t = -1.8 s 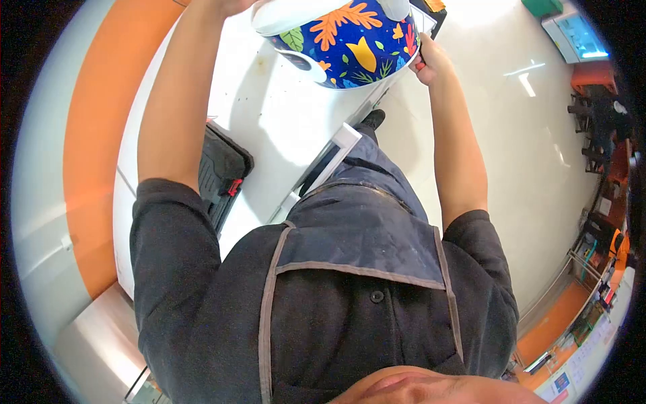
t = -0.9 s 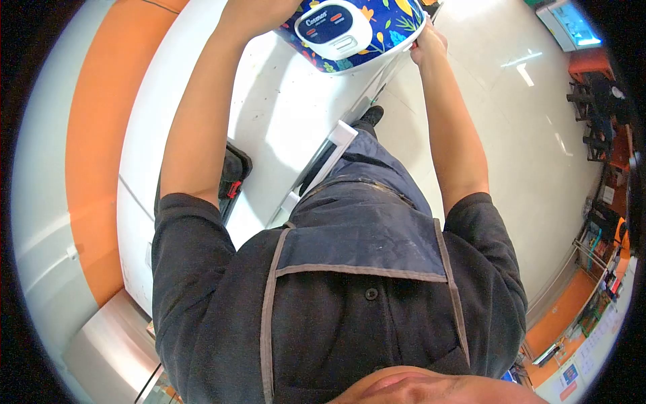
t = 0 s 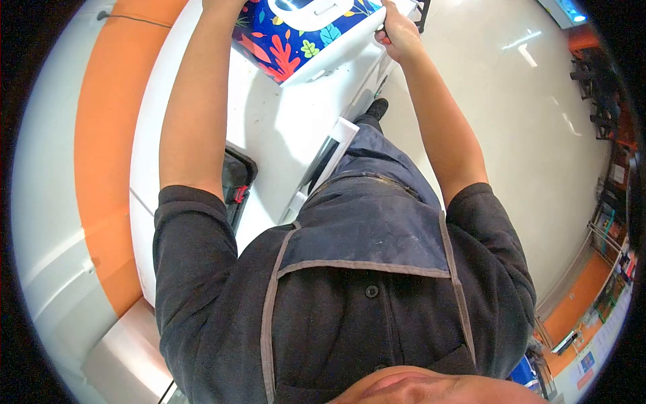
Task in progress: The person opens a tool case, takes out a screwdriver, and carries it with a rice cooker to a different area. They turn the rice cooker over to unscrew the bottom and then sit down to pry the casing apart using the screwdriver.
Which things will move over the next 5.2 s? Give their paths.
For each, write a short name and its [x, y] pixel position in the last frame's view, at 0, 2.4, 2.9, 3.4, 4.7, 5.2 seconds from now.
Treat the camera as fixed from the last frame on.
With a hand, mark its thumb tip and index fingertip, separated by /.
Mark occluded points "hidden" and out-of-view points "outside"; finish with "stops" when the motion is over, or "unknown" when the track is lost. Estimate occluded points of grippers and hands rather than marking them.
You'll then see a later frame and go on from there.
blue floral rice cooker: [308, 34] hidden hidden [288, 66] hidden hidden
small red and black screwdriver: [382, 35] hidden hidden [284, 126] [280, 149] [280, 149]

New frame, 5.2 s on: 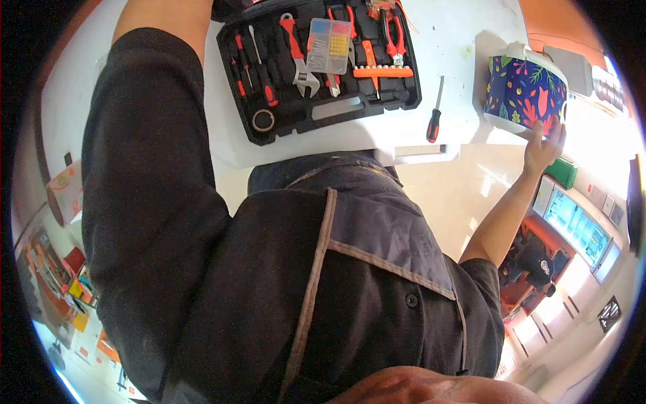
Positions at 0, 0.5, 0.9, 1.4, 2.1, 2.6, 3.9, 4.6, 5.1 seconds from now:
blue floral rice cooker: hidden [524, 90] [528, 96] [533, 113] [547, 121] [574, 171] [551, 134] [555, 133] [556, 131]
black plastic tool case: hidden [310, 55] [394, 13] stops
large red and black screwdriver: [262, 71] [262, 71] [262, 71] [280, 89] [532, 183] [579, 235] [570, 180] [573, 166] [583, 174]

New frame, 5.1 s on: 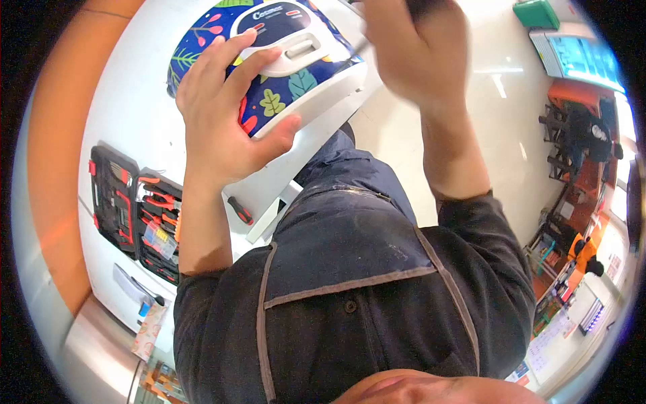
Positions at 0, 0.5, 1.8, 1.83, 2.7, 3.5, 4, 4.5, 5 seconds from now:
blue floral rice cooker: [273, 59] [269, 63] [240, 97] [241, 96] [266, 87] [252, 92] [232, 79] [194, 56] [246, 71]
large red and black screwdriver: [389, 25] [439, 100] [361, 60] [366, 58] [401, 81] [329, 74] [329, 85] [339, 45] [346, 20]
left hand: [288, 117]/[278, 55] [286, 121]/[267, 61] [195, 181]/[157, 133] [194, 182]/[157, 136] [282, 160]/[231, 99] [272, 156]/[226, 94] [258, 125]/[197, 69] [144, 73]/[112, 76] [187, 26]/[168, 14]
right hand: outside/[372, 23] [388, 41]/[375, 61] [345, 46]/[326, 51] [344, 43]/[329, 51] [412, 76]/[383, 79] outside/[343, 6] [368, 69]/[332, 105] outside [334, 11]/[329, 27]

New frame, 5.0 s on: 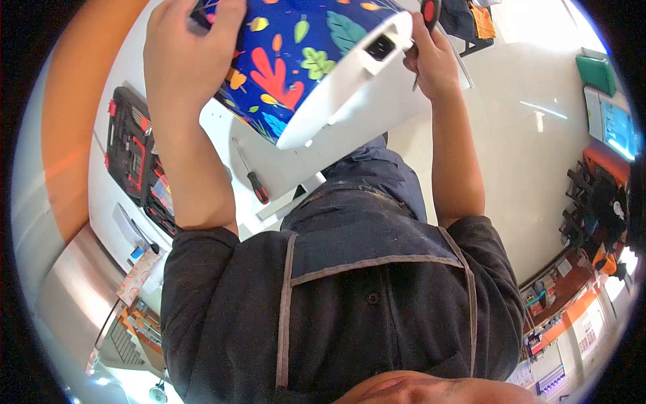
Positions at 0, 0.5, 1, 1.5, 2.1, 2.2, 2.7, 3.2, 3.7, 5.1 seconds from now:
blue floral rice cooker: [301, 59] [380, 109] [388, 118] [385, 112] [397, 112] [397, 110] [395, 109] [398, 105] [389, 83] [366, 64]
large red and black screwdriver: [425, 30] [540, 156] [530, 151] [502, 95] [541, 174] [540, 157] [540, 114] [560, 193] [481, 167] [484, 142]
left hand: outside outside [449, 10]/outside outside [405, 16]/outside [408, 14]/outside [421, 16]/[415, 0] outside [483, 15]/outside outside
right hand: [414, 16]/[403, 31] [575, 189]/[579, 146] [584, 194]/[590, 140] unknown

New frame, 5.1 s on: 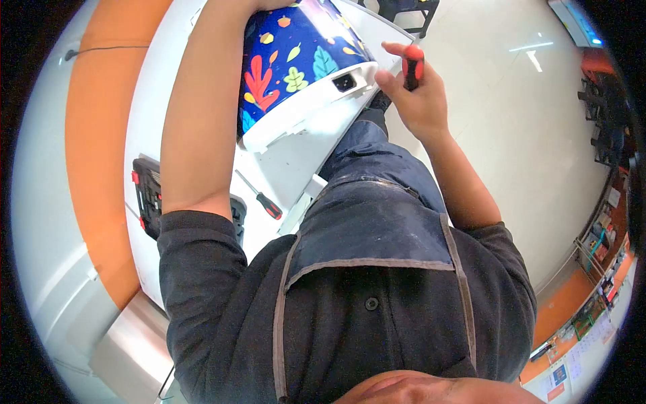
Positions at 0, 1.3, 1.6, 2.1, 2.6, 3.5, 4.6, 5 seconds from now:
blue floral rice cooker: [301, 67] [282, 94] [267, 85] [267, 85] [263, 92] [267, 327] [247, 351] [239, 321]
small red and black screwdriver: [259, 196] [259, 196] [240, 195] [242, 246] [247, 288] hidden hidden hidden
large red and black screwdriver: [412, 69] [354, 102] [398, 143] [230, 245] [264, 290] [357, 360] [314, 357] [307, 357]
left hand: outside [280, 159]/[275, 157] [261, 199]/[244, 192] [230, 236]/[237, 221] [250, 283]/[255, 282] [351, 359]/[349, 358] [358, 343]/[360, 341] [305, 357]/[307, 355]
right hand: [371, 77]/[384, 45] [323, 124]/[331, 62] [391, 130]/[384, 119] [248, 260]/[228, 248] [219, 108]/[178, 109] [246, 403]/[230, 402] [244, 367]/[238, 365] [240, 339]/[235, 334]

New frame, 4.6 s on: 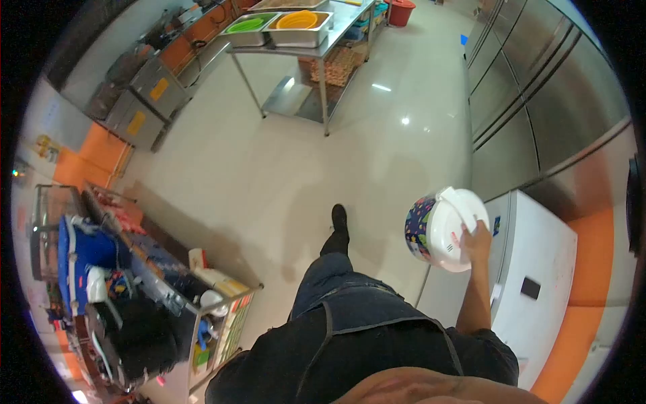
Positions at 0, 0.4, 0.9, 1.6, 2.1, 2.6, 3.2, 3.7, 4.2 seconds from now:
blue floral rice cooker: [447, 228] [449, 215] [461, 135] [461, 71] [463, 63] [452, 19] outside outside hidden
large red and black screwdriver: [308, 222] [313, 164] [352, 93] [383, 44] [409, 6] outside outside outside hidden
left hand: [273, 328]/[272, 332] [316, 163]/[313, 166] [358, 94]/[354, 98] [386, 45]/[383, 47] [413, 6]/[410, 7] outside outside outside unknown
right hand: [464, 227]/[475, 220] [453, 204]/[461, 210] [460, 163]/[464, 170] [463, 55]/[470, 60] [462, 49]/[467, 53] [449, 9]/[452, 10] outside outside unknown

